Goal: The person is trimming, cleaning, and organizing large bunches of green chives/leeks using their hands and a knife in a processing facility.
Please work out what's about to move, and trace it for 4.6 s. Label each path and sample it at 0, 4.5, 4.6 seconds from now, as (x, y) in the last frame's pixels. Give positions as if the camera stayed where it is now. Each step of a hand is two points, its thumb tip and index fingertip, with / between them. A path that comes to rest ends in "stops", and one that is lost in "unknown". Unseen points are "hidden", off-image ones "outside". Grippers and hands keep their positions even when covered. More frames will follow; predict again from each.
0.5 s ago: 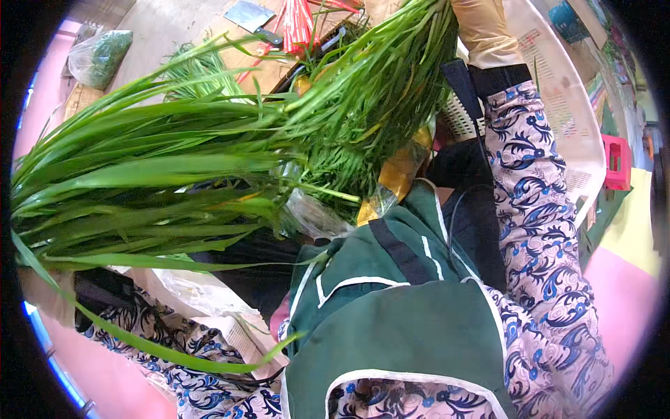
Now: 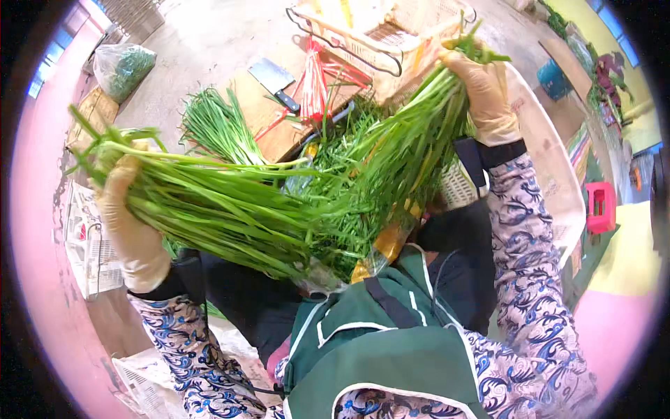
bunch of long broad green chives: (204, 204) hidden (218, 233)
bunch of thinner green chives: (414, 136) (386, 192) (386, 192)
right hand: (437, 59)/(436, 47) (321, 252)/(324, 246) (325, 262)/(327, 256)

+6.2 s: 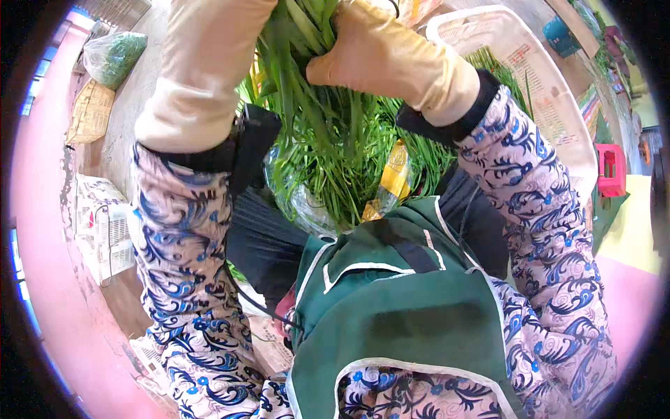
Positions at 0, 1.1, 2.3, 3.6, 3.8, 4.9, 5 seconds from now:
bunch of long broad green chives: (309, 58) (251, 18) (220, 29) (322, 50) outside (417, 95) (420, 67)
left hand: outside (94, 38)/(101, 23) outside outside outside (468, 200)/(468, 184) (466, 156)/(479, 145)
right hand: (287, 66)/(274, 18) (448, 199)/(425, 180) (402, 86)/(383, 119) (444, 56)/(393, 123) (437, 70)/(356, 159) (388, 26)/(361, 36) (393, 19)/(367, 29)

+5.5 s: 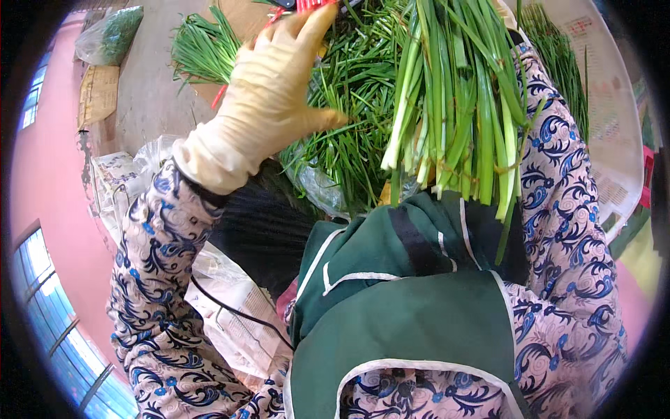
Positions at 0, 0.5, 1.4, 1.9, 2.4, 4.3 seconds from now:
bunch of long broad green chives: (459, 84) (352, 44) (329, 61) (337, 48) (336, 46) (343, 74)
left hand: (327, 93)/(328, 27) (324, 49)/(319, 21) (360, 116)/(352, 58) (389, 94)/(387, 63) (379, 100)/(383, 65) (367, 106)/(365, 62)
right hand: outside (340, 23)/(335, 11) (320, 101)/(289, 46) (307, 9)/outside outside (399, 28)/(379, 52)

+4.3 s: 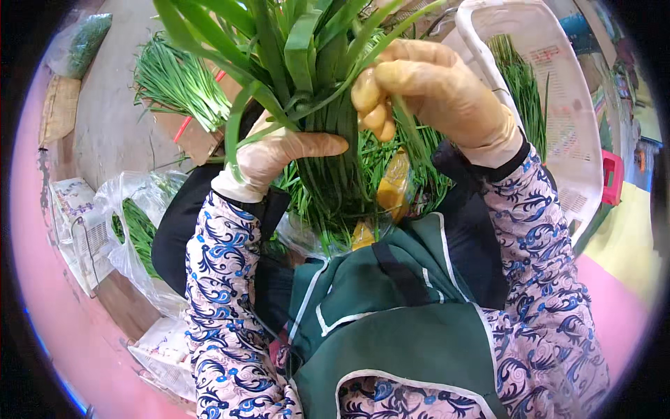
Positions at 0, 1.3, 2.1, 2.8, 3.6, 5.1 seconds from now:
bunch of long broad green chives: (319, 110) (227, 124) (215, 150) (212, 93) (338, 69) (353, 90)
left hand: (344, 145)/(342, 97) (272, 142)/(271, 98) (75, 165)/(72, 127) (223, 104)/(222, 80) (330, 112)/(341, 54) (382, 147)/(381, 87)
right hand: (392, 70)/(367, 93) (387, 111)/(374, 94) (381, 170)/(379, 165) (403, 143)/(396, 135) (320, 129)/(296, 43) (330, 105)/(319, 51)

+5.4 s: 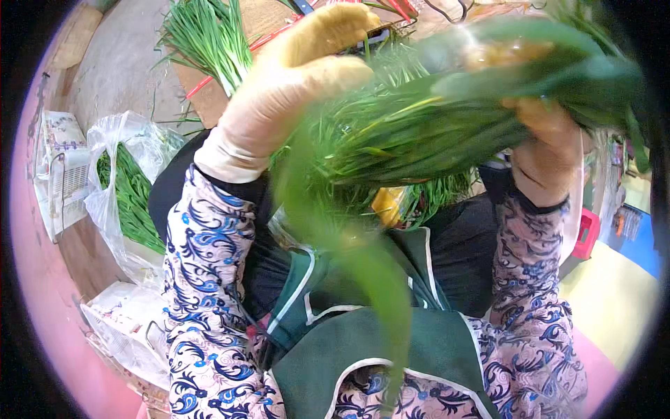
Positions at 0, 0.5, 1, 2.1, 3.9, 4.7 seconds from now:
bunch of long broad green chives: (450, 120) (420, 118) (427, 100) (425, 123) (419, 135) (434, 106)
left hand: (363, 65)/(370, 19) (386, 90)/(375, 28) (432, 140)/(423, 105) (314, 6)/(320, 9) (316, 5)/(327, 15) (263, 4)/outside
right hand: (497, 103)/(490, 31) (427, 77)/(424, 50) (413, 81)/(408, 48) (492, 55)/(464, 32) (492, 61)/(474, 27) (511, 52)/(470, 1)

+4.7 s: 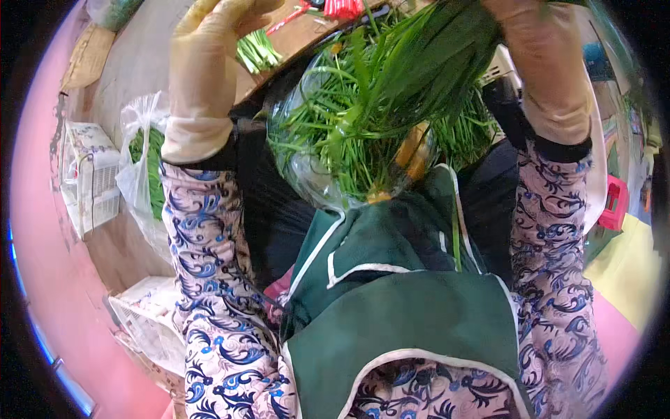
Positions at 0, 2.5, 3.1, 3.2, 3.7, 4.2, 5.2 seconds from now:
bunch of long broad green chives: (429, 58) outside outside outside outside outside outside
right hand: outside (377, 153)/(368, 112) (415, 16)/(366, 23) (413, 16)/(368, 22) (414, 18)/(386, 24) (386, 106)/(390, 110) (371, 116)/(379, 67)

